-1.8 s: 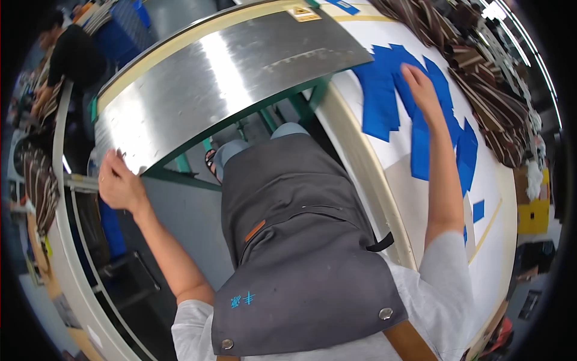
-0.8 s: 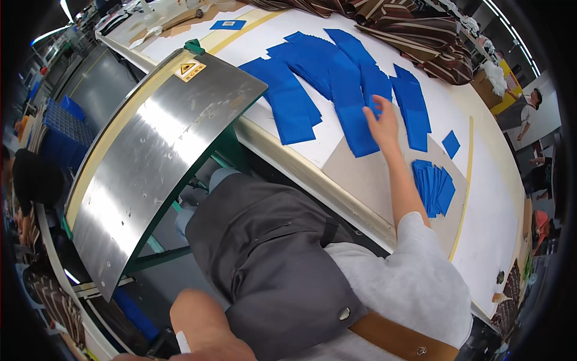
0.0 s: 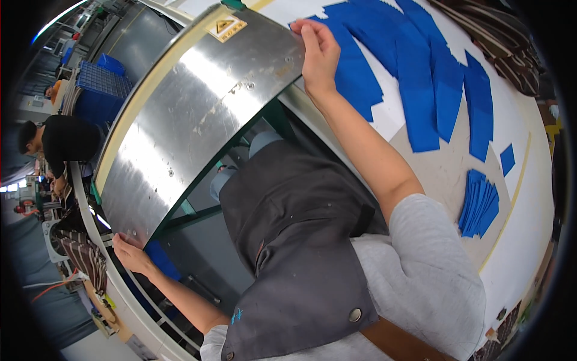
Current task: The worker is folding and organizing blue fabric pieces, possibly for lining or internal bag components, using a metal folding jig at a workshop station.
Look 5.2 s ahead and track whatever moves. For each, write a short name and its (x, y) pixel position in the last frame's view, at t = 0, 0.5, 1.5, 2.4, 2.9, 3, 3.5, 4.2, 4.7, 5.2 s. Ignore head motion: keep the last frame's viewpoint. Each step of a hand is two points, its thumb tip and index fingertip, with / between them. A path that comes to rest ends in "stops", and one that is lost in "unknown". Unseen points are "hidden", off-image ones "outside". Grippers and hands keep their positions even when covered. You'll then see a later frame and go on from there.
stack of blue fabric pieces: (352, 68) (352, 68) (352, 68) (352, 68) (352, 68) (352, 68) (352, 68) (330, 53) (322, 48) (318, 48)
left hand: (115, 235)/(112, 234) (112, 242)/(119, 225) (113, 206)/(109, 209) (213, 176)/(211, 179) (216, 194)/(215, 196) (223, 197)/(221, 198) (218, 232)/(217, 231) (309, 123)/(304, 97) (335, 95)/(317, 60) (337, 97)/(307, 53)
right hand: (300, 28)/(295, 25) outside (288, 10)/(290, 6) (316, 169)/(319, 174) (332, 155)/(333, 157) (320, 163)/(321, 165) (329, 91)/(330, 74) (331, 55)/(344, 38) (328, 58)/(331, 36) (320, 71)/(322, 34)

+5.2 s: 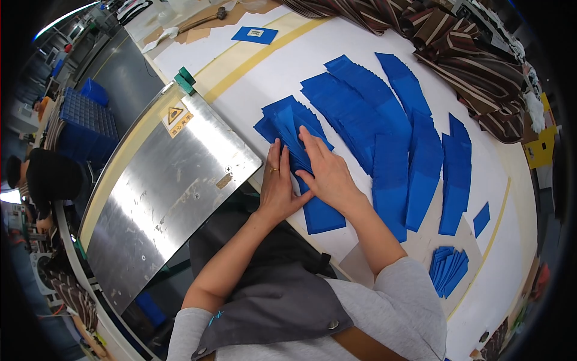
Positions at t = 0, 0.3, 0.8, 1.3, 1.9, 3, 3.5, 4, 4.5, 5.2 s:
stack of blue fabric pieces: (298, 135) (317, 153) (406, 130) (153, 150) (116, 250) (106, 265) (110, 253) stops
left hand: (313, 190)/(284, 146) (320, 187)/(278, 140) (319, 177)/(290, 144) (217, 280)/(223, 262) (151, 269)/(131, 270) (73, 224)/(76, 222) (122, 194)/(114, 183) (128, 194)/(114, 177) (129, 193)/(113, 178) (130, 200)/(132, 194)
right hand: (297, 171)/(301, 130) (324, 154)/(320, 139) (412, 119)/(398, 117) (132, 126)/(131, 121) (117, 240)/(104, 229) (132, 270)/(125, 258) (136, 186)/(123, 165) (136, 181)/(126, 159) (137, 179)/(125, 158) (137, 191)/(131, 178)

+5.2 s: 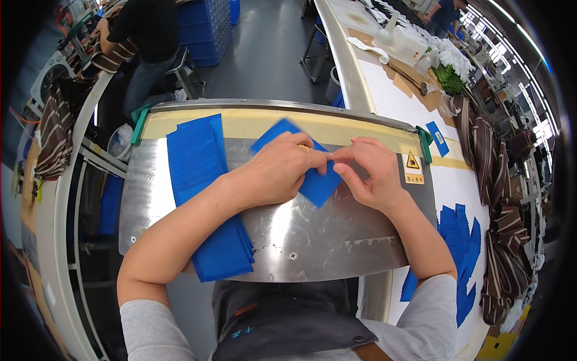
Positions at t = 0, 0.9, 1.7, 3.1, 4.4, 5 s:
blue fabric piece with white label: (307, 167) (320, 151) (322, 154) (320, 205) (317, 203) (318, 213)
left hand: (303, 171)/(314, 170) (308, 162)/(305, 127) (292, 159)/(304, 134) (314, 164)/(319, 155) (323, 174)/(317, 172) (326, 188)/(322, 184)
right hand: (331, 178)/(329, 157) (334, 161)/(340, 131) (340, 163)/(341, 137) (325, 174)/(326, 177) (333, 164)/(333, 157) (332, 176)/(335, 159)

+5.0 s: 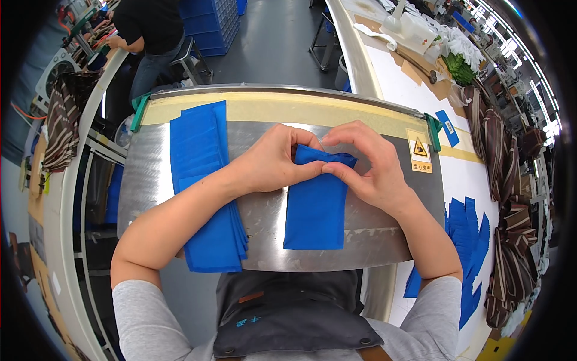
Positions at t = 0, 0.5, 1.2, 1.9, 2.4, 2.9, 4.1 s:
blue fabric piece with white label: (316, 199) (313, 201) (310, 215) (311, 208) (337, 202) (347, 183) hidden
left hand: (326, 171)/(321, 168) (324, 174)/(316, 171) (331, 182)/(323, 176) (330, 180)/(321, 176) (349, 171)/(329, 166) (351, 148)/(338, 153) (354, 112)/(345, 116)
right hand: (331, 158)/(334, 140) (325, 159)/(330, 154) (334, 143)/(337, 143) (326, 156)/(334, 152) (355, 149)/(356, 145) (359, 133)/(359, 128) (381, 113)/(381, 113)

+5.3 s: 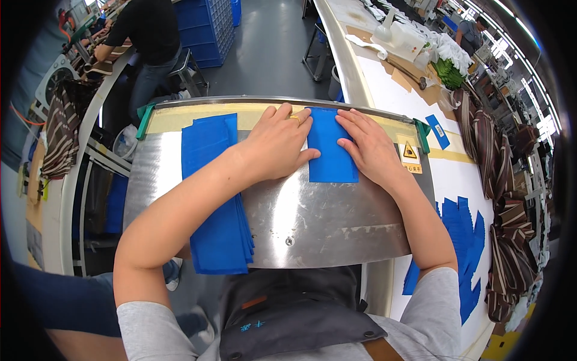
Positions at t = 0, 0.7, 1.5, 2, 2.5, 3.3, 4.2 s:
blue fabric piece with white label: (331, 146) (327, 142) (326, 141) (325, 146) (326, 146) (324, 124) (324, 123)
left hand: (311, 151)/(304, 121) (308, 144)/(304, 114) (308, 148)/(304, 116) (305, 151)/(303, 120) (313, 155)/(304, 125) (308, 149)/(293, 110) (310, 149)/(292, 110)
right hand: (340, 143)/(341, 119) (335, 145)/(343, 116) (337, 147)/(346, 120) (334, 148)/(342, 120) (341, 153)/(339, 133) (349, 140)/(354, 120) (351, 139)/(354, 120)

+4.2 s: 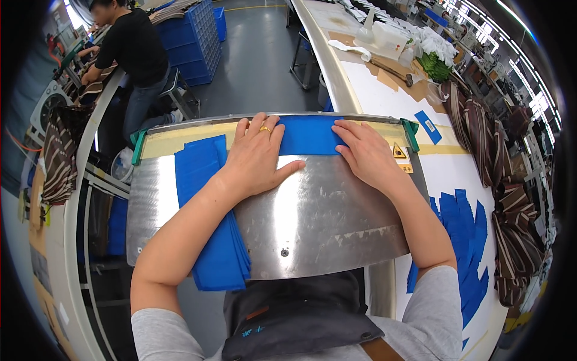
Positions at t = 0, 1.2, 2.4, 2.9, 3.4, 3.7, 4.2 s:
blue fabric piece with white label: (308, 135) (307, 136) (318, 213) (326, 272) (330, 255) (335, 225) (331, 215)
left hand: (297, 163)/(276, 126) (286, 172)/(278, 134) (309, 269)/(318, 228) (331, 255)/(326, 246) (316, 231)/(336, 231) (342, 244)/(350, 226) (361, 219)/(365, 191)
right hand: (337, 149)/(338, 129) (332, 157)/(337, 130) (345, 256)/(344, 221) (351, 272)/(357, 243) (355, 244)/(350, 234) (370, 225)/(364, 214) (360, 256)/(360, 249)

